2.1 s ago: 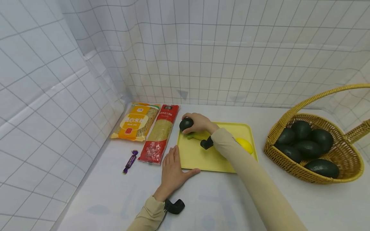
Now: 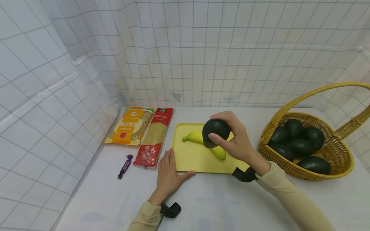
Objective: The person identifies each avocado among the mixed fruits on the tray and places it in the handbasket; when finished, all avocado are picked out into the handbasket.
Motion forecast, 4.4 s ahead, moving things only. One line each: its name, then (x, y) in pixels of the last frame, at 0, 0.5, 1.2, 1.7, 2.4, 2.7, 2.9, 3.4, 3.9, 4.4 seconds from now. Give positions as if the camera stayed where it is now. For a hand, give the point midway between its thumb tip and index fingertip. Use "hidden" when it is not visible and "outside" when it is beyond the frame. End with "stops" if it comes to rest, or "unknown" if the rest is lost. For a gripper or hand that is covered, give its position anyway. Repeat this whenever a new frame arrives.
dark green avocado: (216, 133) (245, 135) (304, 137) (311, 138) (307, 152) (307, 154) (308, 155) (310, 157) stops
right hand: (205, 127) (238, 127) (298, 125) (304, 130) (296, 143) (294, 145) (295, 146) (299, 149) stops

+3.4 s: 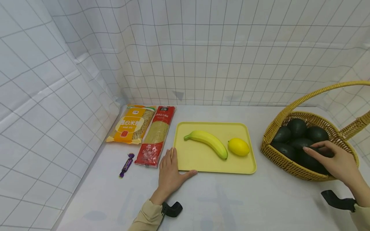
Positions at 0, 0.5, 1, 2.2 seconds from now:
right hand: (302, 149) (304, 148) (304, 148) (315, 144)

